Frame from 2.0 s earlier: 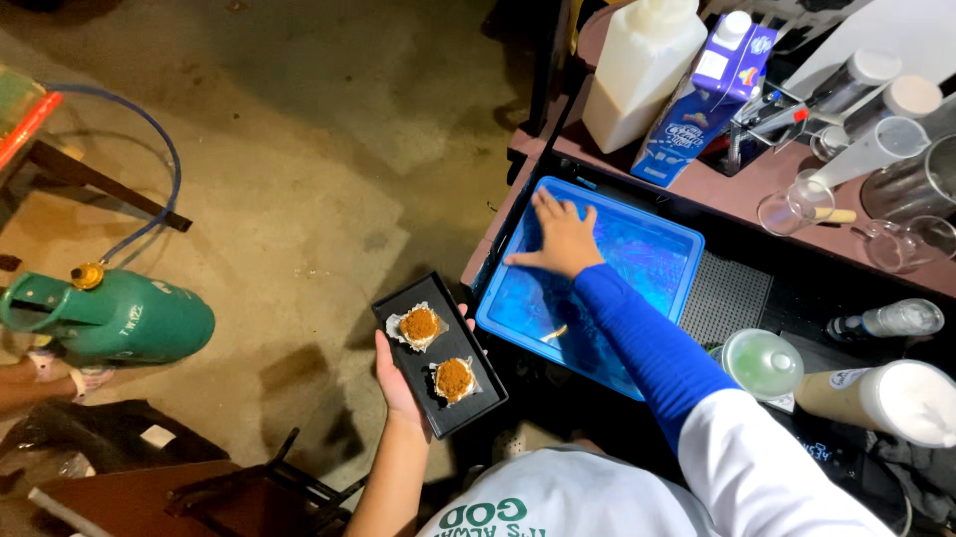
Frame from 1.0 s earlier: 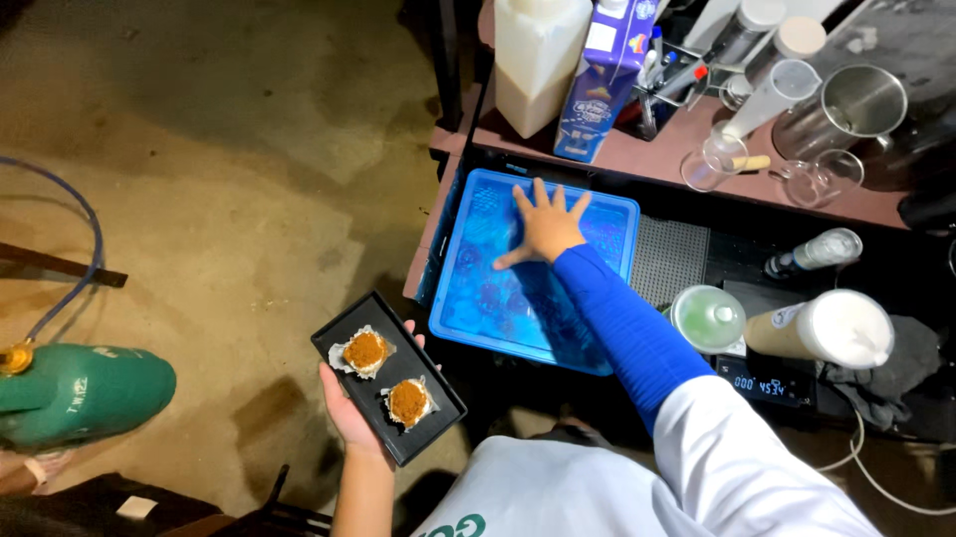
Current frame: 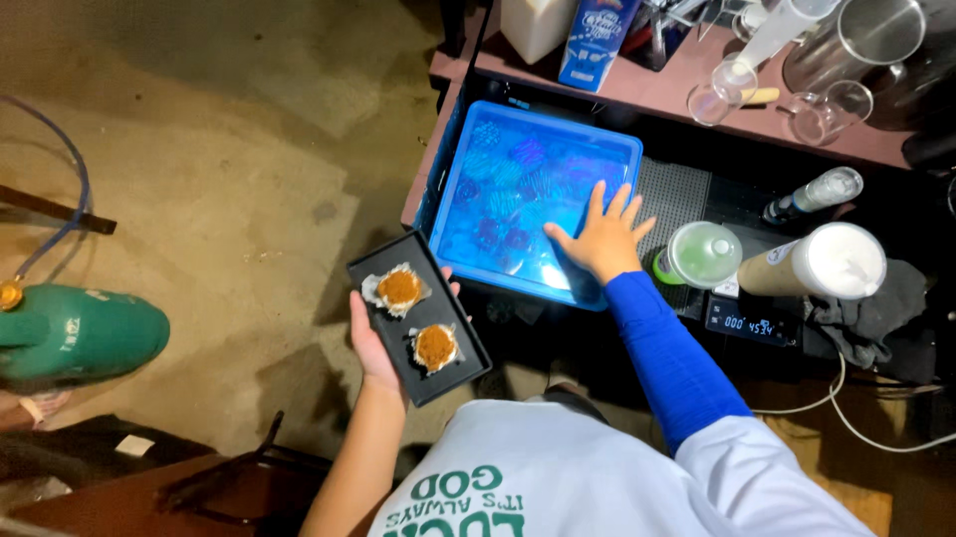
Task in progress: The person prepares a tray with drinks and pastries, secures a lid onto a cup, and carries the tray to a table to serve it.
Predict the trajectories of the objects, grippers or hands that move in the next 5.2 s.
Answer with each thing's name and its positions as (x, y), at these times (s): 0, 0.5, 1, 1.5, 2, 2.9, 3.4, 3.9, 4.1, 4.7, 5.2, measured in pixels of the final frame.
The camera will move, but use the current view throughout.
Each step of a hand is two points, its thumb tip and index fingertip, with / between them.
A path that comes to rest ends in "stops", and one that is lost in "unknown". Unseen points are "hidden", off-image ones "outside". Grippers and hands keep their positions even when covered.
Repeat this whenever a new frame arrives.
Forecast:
black tray with two pastries: (418, 318) (512, 302) (522, 199) (536, 201) stops
gray cloth: (874, 310) (874, 310) (874, 310) (874, 310) (891, 319) outside (947, 495) outside outside (886, 515) (717, 496)
gray cloth: hidden hidden hidden hidden (881, 348) (881, 348) (812, 328) outside (927, 434) outside (690, 534)
left hand: (352, 290)/(421, 259) (454, 259)/(504, 255) (459, 277)/(463, 277) (543, 353)/(549, 368) (662, 375)/(655, 381) (816, 407)/(855, 441) (801, 319)/(805, 288) (872, 411)/(880, 385) (810, 409)/(810, 402) (601, 377)/(662, 324) (549, 463)/(492, 321)
right hand: (549, 224)/(610, 176) (556, 336)/(542, 327) (534, 244)/(547, 223) (682, 371)/(687, 355) (891, 301)/(895, 297) (866, 423)/(859, 406) (877, 459)/(867, 430) outside (917, 384)/(924, 369) (665, 456)/(693, 382) (574, 373)/(554, 313)

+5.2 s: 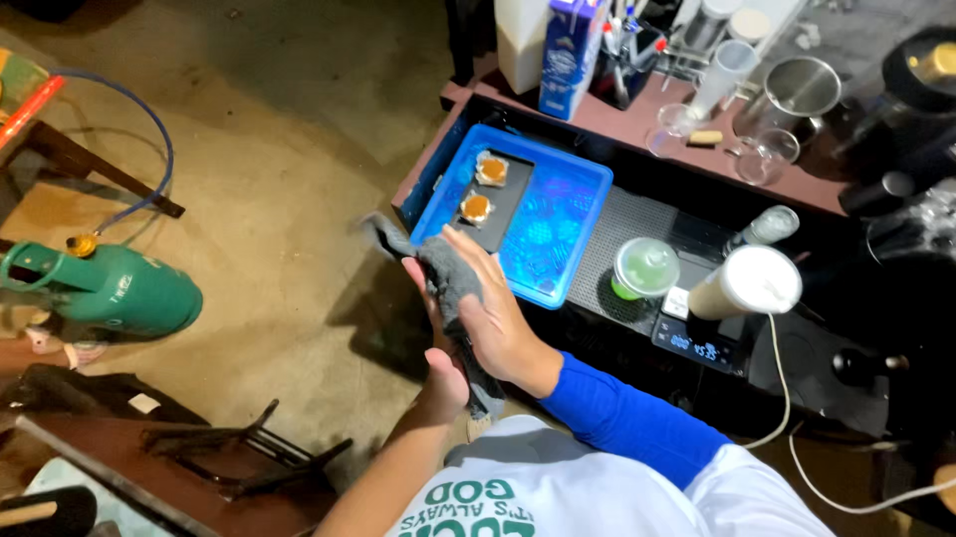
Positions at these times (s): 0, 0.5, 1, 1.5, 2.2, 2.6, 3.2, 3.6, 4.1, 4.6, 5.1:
gray cloth: (448, 291) (484, 272) (457, 287) (529, 227) (651, 385) (561, 279) (632, 147) (673, 163) stops
gray cloth: (478, 380) (472, 333) (462, 342) (477, 353) (668, 189) stops
left hand: (422, 364)/(416, 267) (397, 258)/(438, 219) (389, 288)/(469, 256) (475, 297)/(485, 283) (643, 210)/(614, 192) (519, 260)/(594, 246) (519, 290)/(534, 280) (422, 264)/(463, 235) outside/(336, 471) outside outside
right hand: (461, 302)/(454, 254) (476, 238)/(479, 210) (432, 270)/(432, 261) (538, 207)/(530, 187) (675, 379)/(677, 346) (557, 284)/(559, 271) (604, 151)/(630, 130) (442, 312)/(422, 255) (296, 446)/(264, 448) outside outside

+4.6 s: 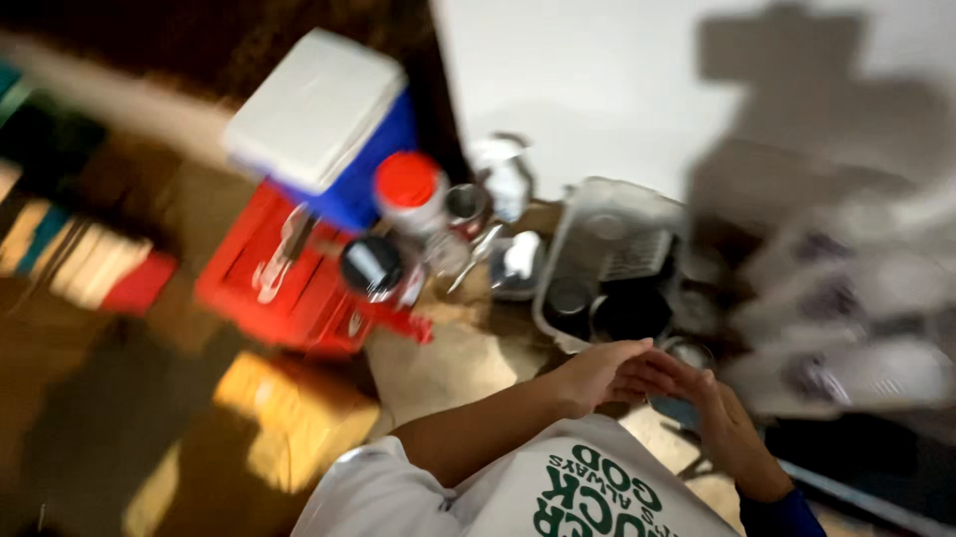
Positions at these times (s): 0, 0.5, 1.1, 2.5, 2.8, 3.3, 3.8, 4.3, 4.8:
left hand: (644, 341)/(669, 371) (518, 300)/(551, 308) (354, 411)/(391, 357) (65, 423)/(107, 376) (53, 293)/(112, 258) (294, 181)/(318, 162) (522, 314)/(551, 310) (638, 462)/(659, 460) outside
right hand: (704, 365)/(653, 354) (571, 292)/(553, 301) (486, 321)/(440, 296) (145, 269)/(138, 283) (202, 198)/(200, 192) (329, 178)/(343, 154) (528, 384)/(543, 364) outside/(629, 522) outside

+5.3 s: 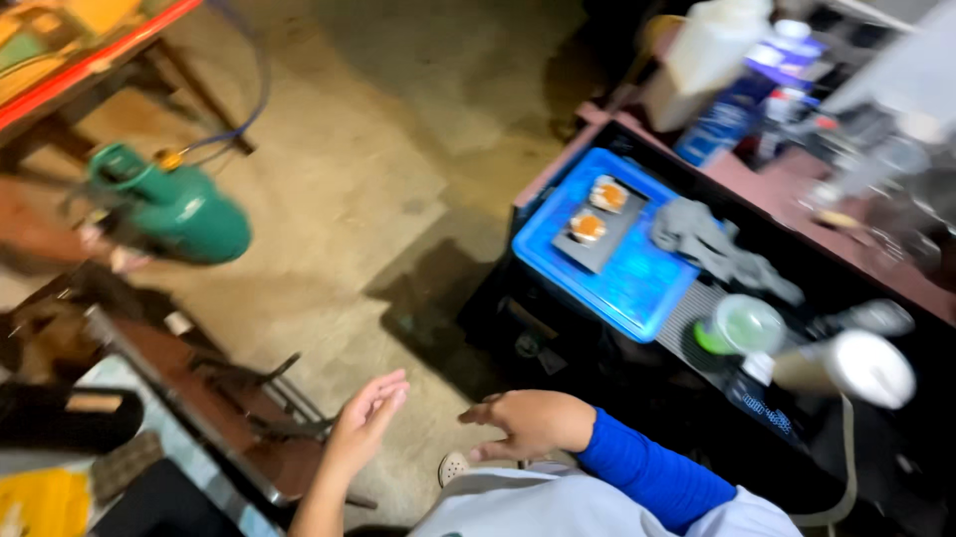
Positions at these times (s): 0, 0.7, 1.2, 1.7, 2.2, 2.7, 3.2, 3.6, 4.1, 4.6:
left hand: (400, 396)/(404, 374) (609, 390)/(616, 370) (854, 524)/(850, 503) outside (718, 471)/(707, 457) (630, 353)/(628, 351) (602, 350)/(605, 358) (712, 391)/(682, 414) (708, 471)/(702, 465) (708, 482)/(704, 480)
right hand: (472, 458)/(461, 416) (661, 521)/(646, 461) outside outside outside outside/(793, 533) outside outside outside outside

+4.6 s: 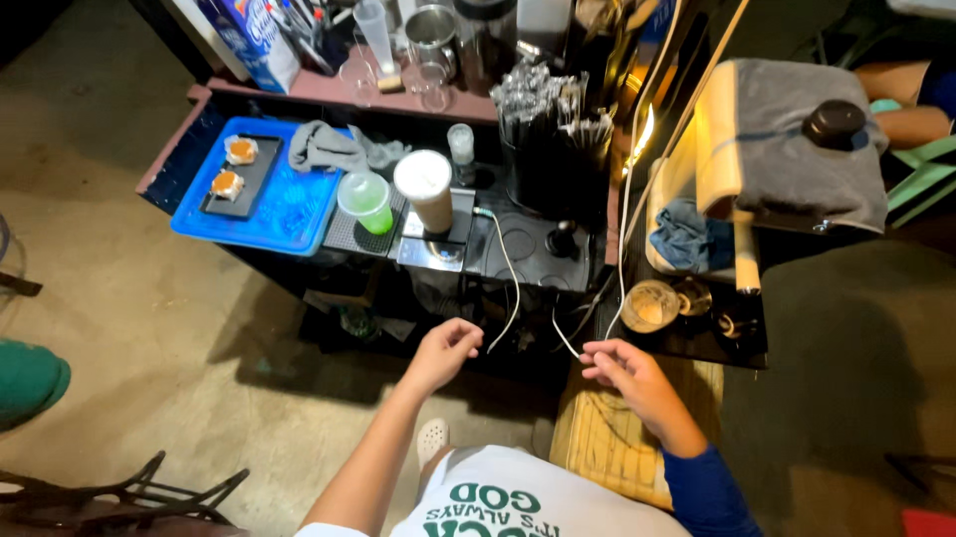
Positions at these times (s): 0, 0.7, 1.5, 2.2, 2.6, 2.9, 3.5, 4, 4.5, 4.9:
clear plastic dome lid: hidden hidden hidden outside outside (93, 506) (294, 304) (426, 246) (421, 177) (379, 161)
left hand: (475, 339)/(477, 341) (429, 292)/(419, 284) (203, 442)/(205, 436) outside outside (117, 506)/(74, 520) (314, 330)/(275, 284) (445, 267)/(406, 209) (385, 205)/(347, 179) (357, 167)/(372, 176)
right hand: (599, 364)/(585, 356) (581, 362)/(568, 355) (217, 460)/(205, 461) (149, 415)/(153, 424) (130, 484)/(132, 493) (120, 481)/(114, 488) (329, 289)/(317, 288) (425, 273)/(427, 220) (418, 200)/(421, 155) (384, 178)/(384, 138)

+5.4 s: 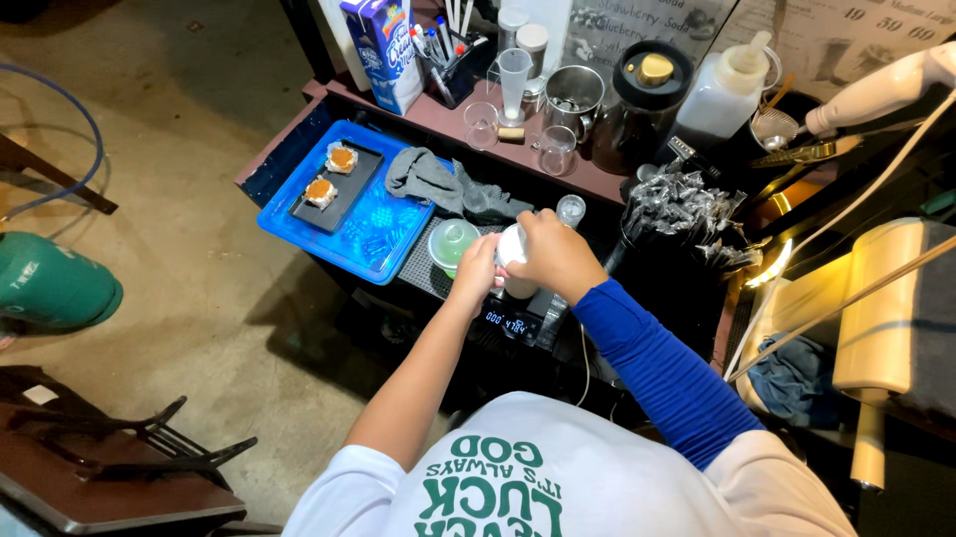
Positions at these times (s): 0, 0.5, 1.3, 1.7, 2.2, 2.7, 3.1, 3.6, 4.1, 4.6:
left hand: (493, 238)/(507, 238) (495, 247)/(508, 239) (488, 252)/(485, 234) (488, 246)/(484, 233) (499, 250)/(496, 231) (611, 352)/(648, 358) (677, 407)/(703, 410) (637, 417)/(623, 423) (696, 502)/(682, 477) (762, 513)/(828, 450)
right hand: (511, 269)/(523, 230) (508, 272)/(513, 225) (521, 280)/(507, 231) (520, 284)/(504, 228) (536, 296)/(554, 215) (601, 422)/(596, 350) (677, 430)/(641, 391) (636, 388)/(622, 427) (745, 485)/(701, 516) outside/(803, 529)

